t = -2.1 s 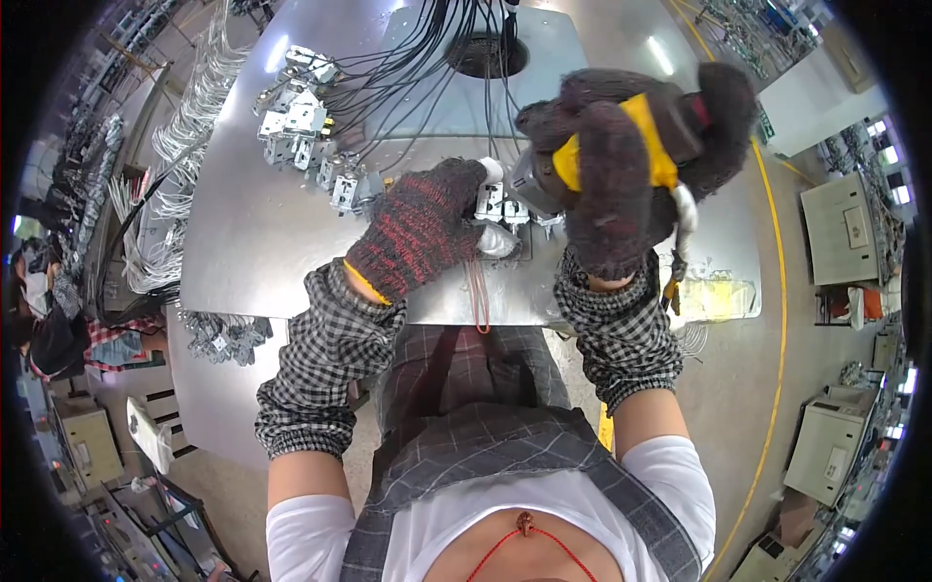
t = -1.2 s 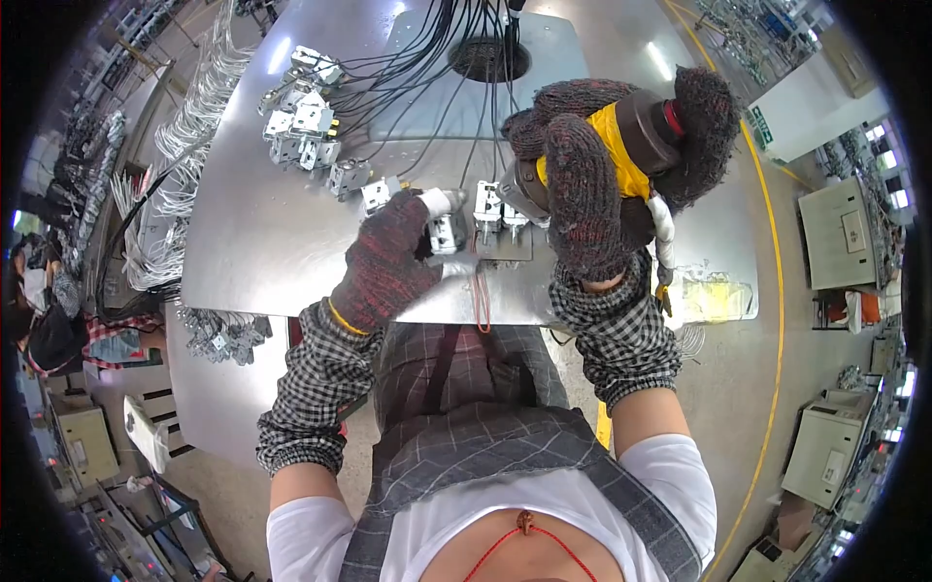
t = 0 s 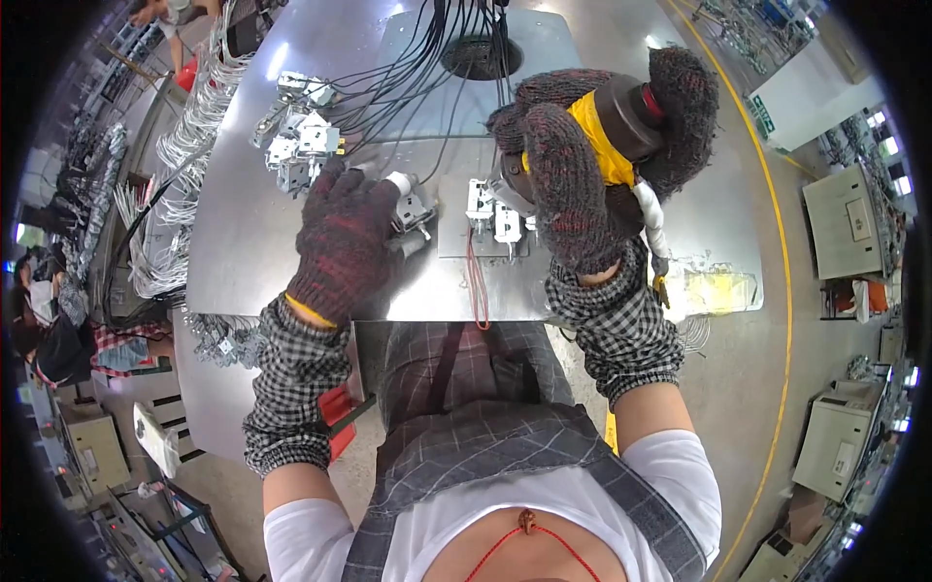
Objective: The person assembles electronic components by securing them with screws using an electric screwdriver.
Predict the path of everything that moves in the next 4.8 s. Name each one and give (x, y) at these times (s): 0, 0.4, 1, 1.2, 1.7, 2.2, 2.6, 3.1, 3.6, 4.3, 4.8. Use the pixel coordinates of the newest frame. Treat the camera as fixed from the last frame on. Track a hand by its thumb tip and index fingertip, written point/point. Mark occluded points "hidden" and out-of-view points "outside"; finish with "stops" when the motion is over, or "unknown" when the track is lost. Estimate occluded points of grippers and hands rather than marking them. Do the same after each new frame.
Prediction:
electric screwdriver with yellow tape: (590, 137) (595, 137) (612, 128) (675, 129) (594, 132) (600, 128) (635, 130) (607, 139) (586, 138) stops
metal thermostat with black lead: (479, 201) (479, 201) (493, 207) (552, 223) (552, 223) (552, 223) (552, 223) (552, 223) hidden hidden hidden
metal thermostat with black lead: (412, 208) (423, 195) (448, 208) (484, 188) (482, 203) (510, 216) stops
metal thermostat with black lead: hidden hidden hidden hidden hidden (433, 237) (475, 198) (486, 198) (479, 202) stops
left hand: (410, 234)/(406, 177) (436, 219)/(405, 163) (474, 221)/(470, 164) (495, 218)/(483, 164) (484, 226)/(474, 164) (466, 269)/(445, 188) (505, 238)/(481, 164) (488, 233)/(483, 169) (364, 193)/(354, 136) (387, 195)/(372, 136) (373, 182)/(381, 125)
right hand: (625, 166)/(607, 80) (582, 160)/(556, 93) (639, 105)/(625, 63) (705, 118)/(751, 70) (602, 70)/(699, 25) (664, 103)/(737, 57) (695, 135)/(734, 71) (550, 162)/(550, 87) (503, 180)/(507, 97) (575, 134)/(605, 48) (595, 116)/(620, 52)

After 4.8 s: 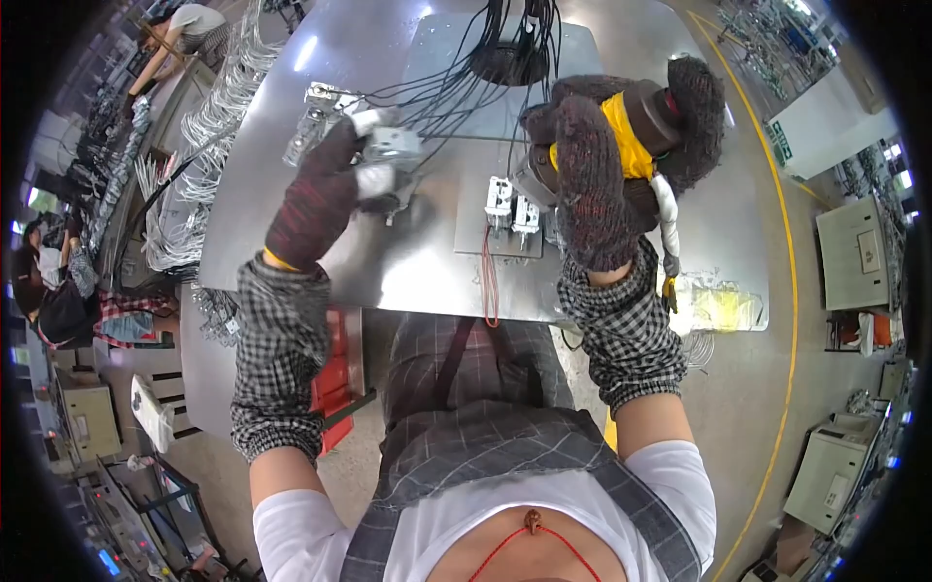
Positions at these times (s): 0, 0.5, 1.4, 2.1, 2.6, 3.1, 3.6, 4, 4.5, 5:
electric screwdriver with yellow tape: (609, 140) (608, 143) (650, 135) (641, 135) (618, 150) (614, 142) (624, 139) (625, 153) (610, 145) (607, 144)
metal thermostat with black lead: (393, 148) (442, 208) hidden (498, 191) (506, 198) (534, 219) stops
metal thermostat with black lead: hidden hidden hidden hidden hidden (466, 188) (504, 194) stops
left hand: (400, 167)/(411, 116) (464, 243)/(456, 160) (543, 264)/(542, 182) (506, 227)/(497, 167) (506, 230)/(499, 166) (486, 238)/(479, 150) (510, 231)/(501, 166) (514, 240)/(504, 173) (383, 150)/(381, 125) (457, 225)/(463, 154)
right hand: (614, 118)/(640, 60) (564, 145)/(519, 123) (618, 121)/(730, 72) (709, 144)/(615, 80) (654, 137)/(626, 68) (606, 119)/(666, 59) (598, 110)/(705, 77) (609, 147)/(574, 92) (574, 136)/(601, 70) (585, 127)/(626, 68)

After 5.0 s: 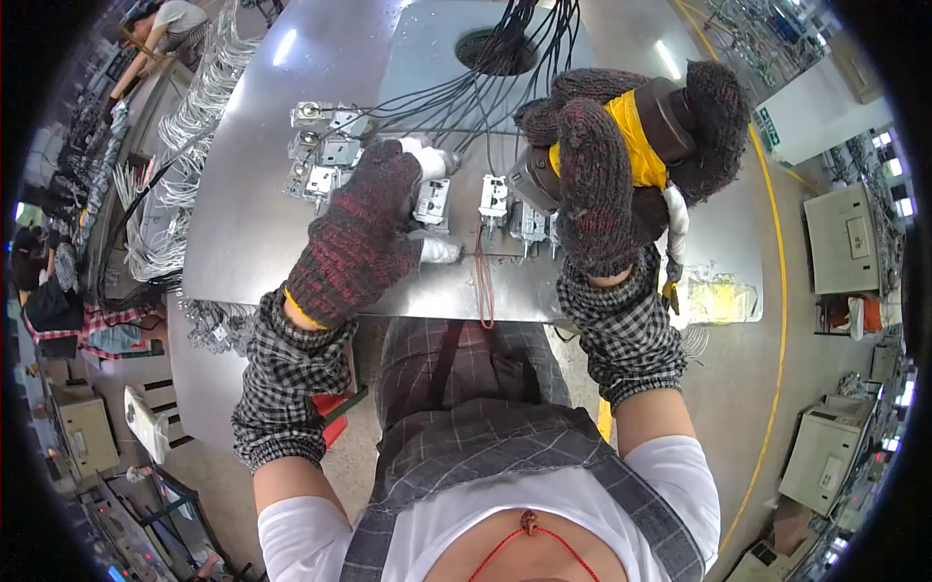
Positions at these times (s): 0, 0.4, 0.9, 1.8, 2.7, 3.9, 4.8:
electric screwdriver with yellow tape: (610, 143) (614, 137) (642, 143) (615, 150) (637, 144) (633, 134) (619, 145)
metal thermostat with black lead: (431, 201) (442, 194) (491, 194) (528, 220) stops
metal thermostat with black lead: hidden hidden hidden (405, 167) (494, 196) (509, 202) (525, 210)
metal thermostat with black lead: hidden hidden hidden hidden hidden (468, 203) (500, 194)
left hand: (447, 228)/(452, 153) (469, 231)/(458, 160) (505, 226)/(497, 165) (435, 193)/(450, 126) (503, 227)/(503, 167) (489, 244)/(477, 164) (511, 234)/(496, 161)
right hand: (588, 125)/(630, 61) (587, 108)/(720, 68) (653, 116)/(744, 98) (547, 137)/(574, 73) (600, 104)/(669, 40) (690, 144)/(700, 71) (597, 138)/(662, 83)

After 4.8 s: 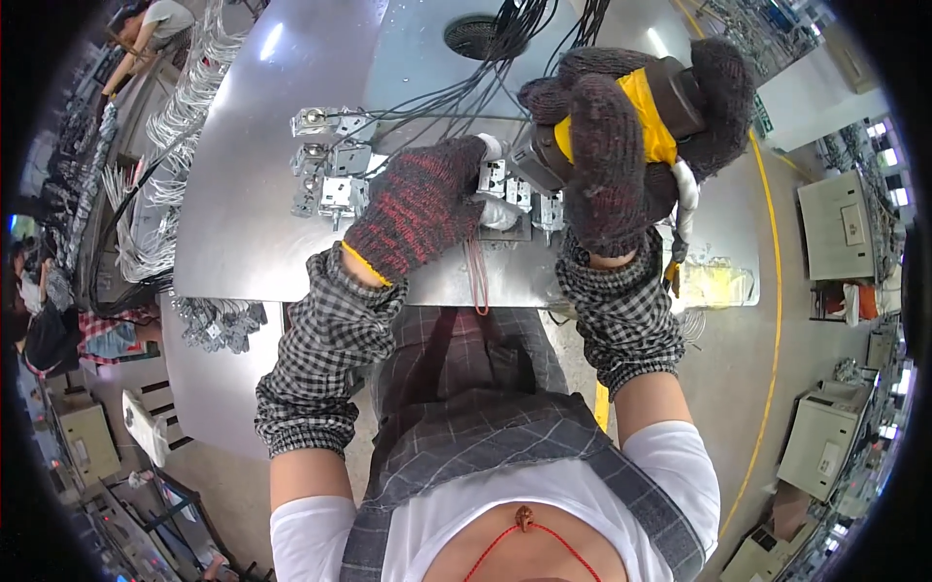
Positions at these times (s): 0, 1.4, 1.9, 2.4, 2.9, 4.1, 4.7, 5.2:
electric screwdriver with yellow tape: (615, 125) (651, 118) (638, 128) (622, 132) (695, 130) (612, 126) (619, 128) (650, 117)
metal thermostat with black lead: (492, 178) (530, 198) (530, 198) (530, 198) hidden hidden hidden hidden
metal thermostat with black lead: hidden (479, 178) (490, 181) (488, 182) (563, 198) (525, 212) stops
metal thermostat with black lead: hidden hidden hidden (444, 202) (503, 183) (539, 206) stops
metal thermostat with black lead: hidden hidden hidden hidden hidden (324, 186) (407, 196) (483, 175)
left hand: (504, 218)/(488, 145) (493, 212)/(495, 145) (502, 213)/(491, 149) (440, 225)/(426, 165) (535, 222)/(501, 134) (312, 189)/(311, 143) (429, 245)/(422, 147) (500, 221)/(481, 150)
right hand: (592, 118)/(657, 64) (652, 93)/(745, 61) (637, 103)/(713, 46) (639, 126)/(679, 51) (718, 134)/(712, 75) (698, 118)/(660, 45) (706, 124)/(678, 44) (690, 110)/(740, 58)

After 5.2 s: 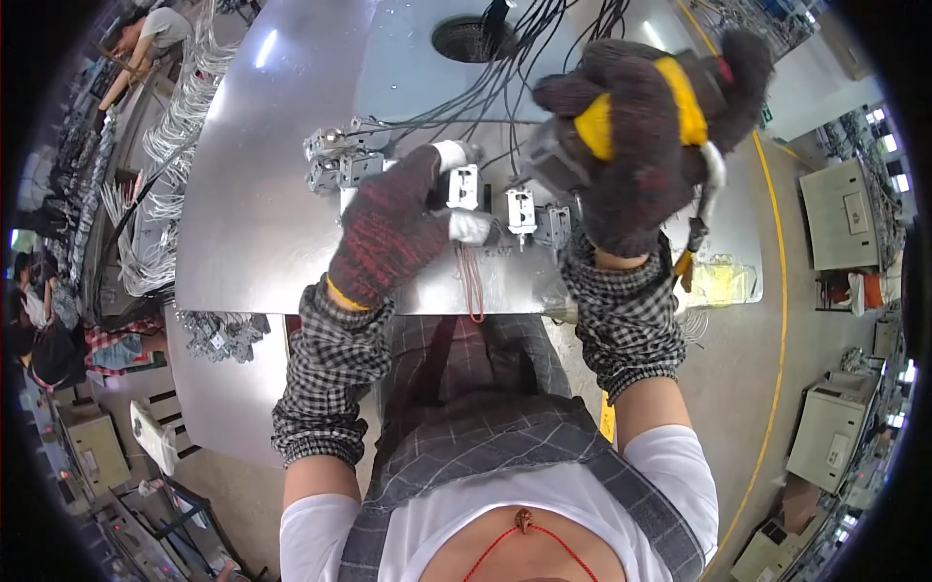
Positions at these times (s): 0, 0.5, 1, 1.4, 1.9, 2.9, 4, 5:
electric screwdriver with yellow tape: (635, 116) (630, 126) (605, 133) (598, 135) (621, 127) (605, 126) (601, 139) (693, 138)
metal thermostat with black lead: (463, 186) (472, 188) (475, 187) (473, 192) (482, 206) (512, 268) stops
metal thermostat with black lead: hidden hidden hidden hidden (413, 227) (474, 188) (478, 195) (555, 213)
metal thermostat with black lead: hidden hidden hidden hidden hidden hidden (362, 183) (499, 194)
left hand: (489, 229)/(467, 157) (492, 227)/(465, 159) (501, 230)/(479, 158) (352, 138)/(340, 83) (425, 244)/(429, 197) (503, 236)/(475, 160) (390, 204)/(367, 150) (523, 241)/(505, 153)
right hand: (676, 107)/(731, 47) (632, 113)/(743, 57) (578, 79)/(715, 35) (553, 88)/(709, 42) (626, 84)/(704, 37) (583, 93)/(697, 36) (678, 153)/(615, 62) (714, 139)/(709, 67)

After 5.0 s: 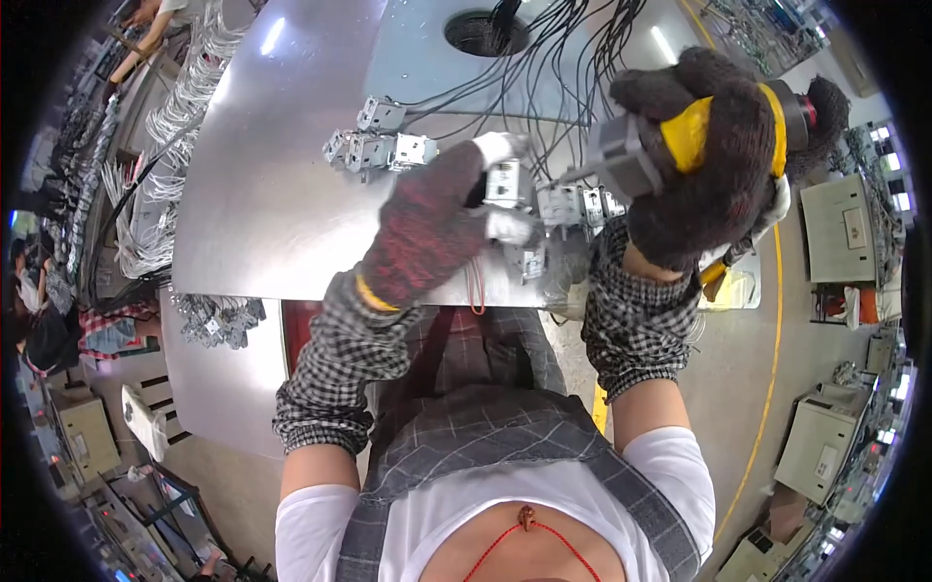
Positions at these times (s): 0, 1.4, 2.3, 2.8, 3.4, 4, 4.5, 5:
electric screwdriver with yellow tape: (702, 134) (602, 112) (604, 132) (610, 127) (655, 119) (602, 124) (606, 123) (619, 139)
metal thermostat with black lead: (505, 183) (486, 182) (509, 209) stops
metal thermostat with black lead: hidden hidden (450, 194) (439, 192) (461, 174) (483, 178) stops
metal thermostat with black lead: (382, 115) (382, 115) (382, 115) (382, 115) (382, 115) (382, 115) (379, 93) (389, 82)
left hand: (528, 231)/(513, 143) (487, 212)/(481, 149) (447, 220)/(450, 171) (451, 228)/(446, 159) (487, 211)/(477, 139) (481, 215)/(476, 151) (388, 96)/(389, 63) (400, 78)/(404, 54)
right hand: (722, 136)/(720, 66) (608, 95)/(711, 34) (623, 149)/(646, 38) (674, 159)/(609, 73) (710, 124)/(800, 82) (607, 117)/(698, 60) (596, 130)/(584, 82) (569, 120)/(523, 101)

